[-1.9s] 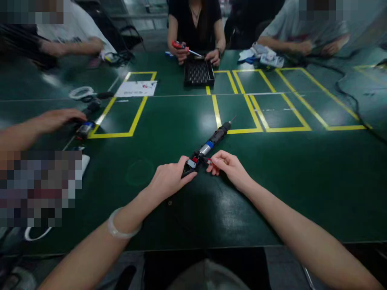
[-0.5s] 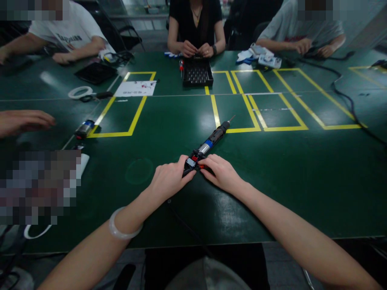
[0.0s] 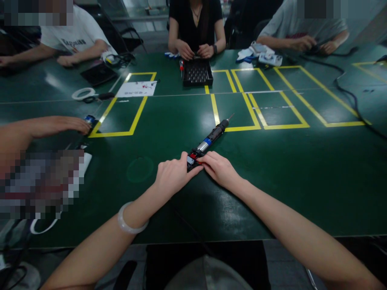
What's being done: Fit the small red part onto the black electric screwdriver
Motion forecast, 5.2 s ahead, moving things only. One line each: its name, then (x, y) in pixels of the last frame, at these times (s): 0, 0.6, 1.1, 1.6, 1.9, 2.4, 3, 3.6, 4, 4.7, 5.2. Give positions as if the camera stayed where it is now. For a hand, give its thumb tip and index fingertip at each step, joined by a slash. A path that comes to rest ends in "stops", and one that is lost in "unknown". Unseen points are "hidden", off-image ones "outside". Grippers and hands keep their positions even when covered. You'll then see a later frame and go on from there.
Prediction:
black electric screwdriver: (203, 147) (199, 142) (155, 128) (124, 123) (126, 123) (128, 122) (127, 123) (127, 123) (127, 123) (136, 124) (157, 131)
small red part: (198, 161) (193, 156) (151, 140) (122, 134) (123, 135) (124, 131) (197, 155) (202, 163) stops
left hand: (201, 166)/(184, 161) (194, 159)/(178, 156) (154, 142)/(138, 145) (126, 135)/(107, 138) (130, 135)/(118, 133) (129, 134)/(123, 134) (199, 159)/(200, 156) (201, 166)/(200, 164) (172, 144)/(170, 140) (145, 144)/(135, 149) (167, 154)/(158, 158)
right hand: (202, 164)/(197, 163) (207, 164)/(200, 160) (210, 166)/(203, 161) (210, 166)/(203, 162) (210, 165)/(203, 161) (209, 166)/(203, 162) (207, 162)/(205, 160) (204, 167)/(206, 162) stops

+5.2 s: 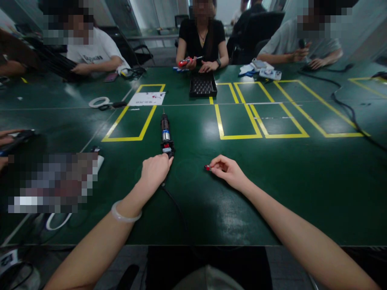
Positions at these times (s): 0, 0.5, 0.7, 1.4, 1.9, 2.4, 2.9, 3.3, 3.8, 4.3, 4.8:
black electric screwdriver: (166, 137) (205, 151) (209, 155) (208, 153) (202, 150) (167, 136) (140, 127) stops
small red part: (207, 168) (207, 168) (205, 168) (201, 168) (193, 162) (162, 146) (137, 137) (137, 137) (161, 138) (206, 172) (204, 174)
left hand: (174, 158)/(165, 162) (198, 178)/(189, 178) (198, 180)/(190, 179) (207, 173)/(186, 171) (195, 164)/(177, 164) (165, 148)/(150, 155) (141, 138)/(124, 148) (145, 139)/(136, 137) (161, 138)/(163, 137) (205, 174)/(210, 167) (207, 180)/(203, 174)
right hand: (210, 170)/(212, 168) (213, 171)/(210, 172) (211, 173)/(208, 173) (208, 173)/(201, 169) (211, 173)/(204, 169) (212, 173)/(205, 170) (212, 174)/(205, 171) (211, 174)/(205, 172) (211, 173)/(205, 171) (206, 174)/(208, 172) (206, 179)/(207, 174)

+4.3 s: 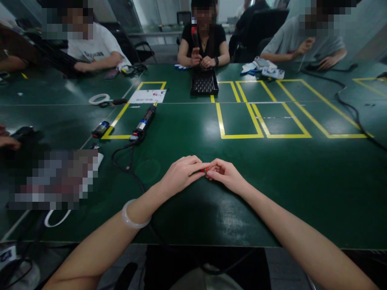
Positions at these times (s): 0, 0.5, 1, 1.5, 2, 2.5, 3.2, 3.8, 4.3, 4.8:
black electric screwdriver: (142, 126) (142, 126) (142, 127) (151, 127) (183, 141) (209, 154) (209, 154) (203, 149) (160, 132) (141, 127)
small red part: (206, 172) (204, 173) (208, 171) (208, 169) (208, 165) (207, 169) (203, 167) (195, 159) (156, 141) (140, 136)
left hand: (206, 173)/(211, 166) (207, 180)/(203, 173) (137, 142)/(126, 141) (158, 145)/(152, 151) (188, 165)/(181, 167) (195, 180)/(188, 179) (199, 177)/(186, 175) (196, 162)/(179, 162) (158, 143)/(144, 151) (145, 136)/(135, 134)
right hand: (206, 173)/(208, 171) (206, 178)/(207, 174) (211, 174)/(210, 168) (209, 172)/(209, 168) (210, 169)/(211, 166) (211, 172)/(210, 172) (207, 171)/(202, 171) (206, 178)/(196, 164) (209, 177)/(199, 165) (208, 177)/(200, 166)

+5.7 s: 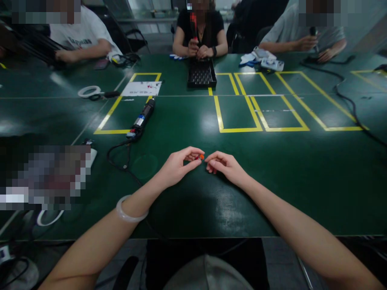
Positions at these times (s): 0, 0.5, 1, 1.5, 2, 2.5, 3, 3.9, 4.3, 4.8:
black electric screwdriver: (140, 122) (140, 122) (140, 122) (141, 121) (148, 121) (175, 131) (208, 148) (208, 147) (206, 146) (185, 136)
small red part: (201, 156) (204, 162) (204, 165) (215, 155) (212, 156) (210, 156) (207, 164) (201, 161) (199, 158) (177, 147)
left hand: (202, 162)/(206, 155) (204, 168)/(206, 162) (205, 168)/(204, 165) (135, 135)/(127, 141) (154, 140)/(145, 148) (181, 154)/(172, 159) (197, 175)/(188, 174) (198, 169)/(185, 167) (201, 161)/(182, 165) (179, 150)/(164, 154)
right hand: (208, 162)/(206, 162) (205, 168)/(206, 162) (205, 169)/(206, 166) (217, 152)/(217, 157) (215, 156)/(214, 154) (213, 156)/(211, 153) (211, 168)/(209, 164) (206, 165)/(202, 164) (207, 168)/(198, 158) (209, 170)/(201, 163)

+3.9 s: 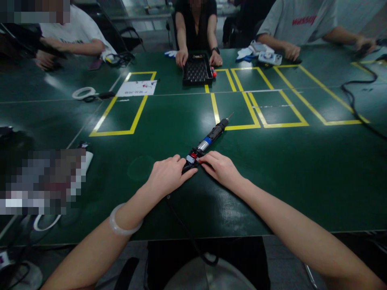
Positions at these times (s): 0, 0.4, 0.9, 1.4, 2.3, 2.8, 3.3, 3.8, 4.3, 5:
black electric screwdriver: (204, 146) (202, 145) (181, 136) (137, 122) (134, 120) (134, 120) (134, 120) (134, 120) (136, 121) (150, 126)
small red part: (198, 160) (196, 157) (174, 146) (134, 131) (175, 143) (199, 164) stops
left hand: (195, 169)/(183, 167) (198, 160)/(179, 164) (176, 150)/(161, 154) (140, 135)/(123, 146) (174, 138)/(179, 140) (199, 168)/(202, 163) (199, 168)/(198, 165) (199, 166)/(200, 164) (131, 138)/(120, 144) (163, 144)/(155, 150)

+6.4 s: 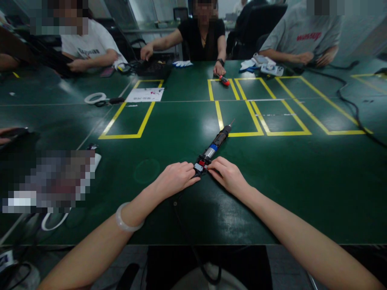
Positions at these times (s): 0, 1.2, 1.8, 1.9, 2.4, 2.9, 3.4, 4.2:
black electric screwdriver: (210, 153) (189, 142) (142, 129) stops
small red part: (206, 167) (182, 153) (139, 139) (136, 138) (134, 137) (193, 149) (205, 173) (207, 167)
left hand: (199, 179)/(189, 178) (183, 156)/(167, 159) (142, 141)/(126, 151) (139, 140)/(122, 145) (139, 137)/(133, 137) (195, 156)/(199, 149) (204, 175)/(207, 171) (148, 140)/(141, 135)

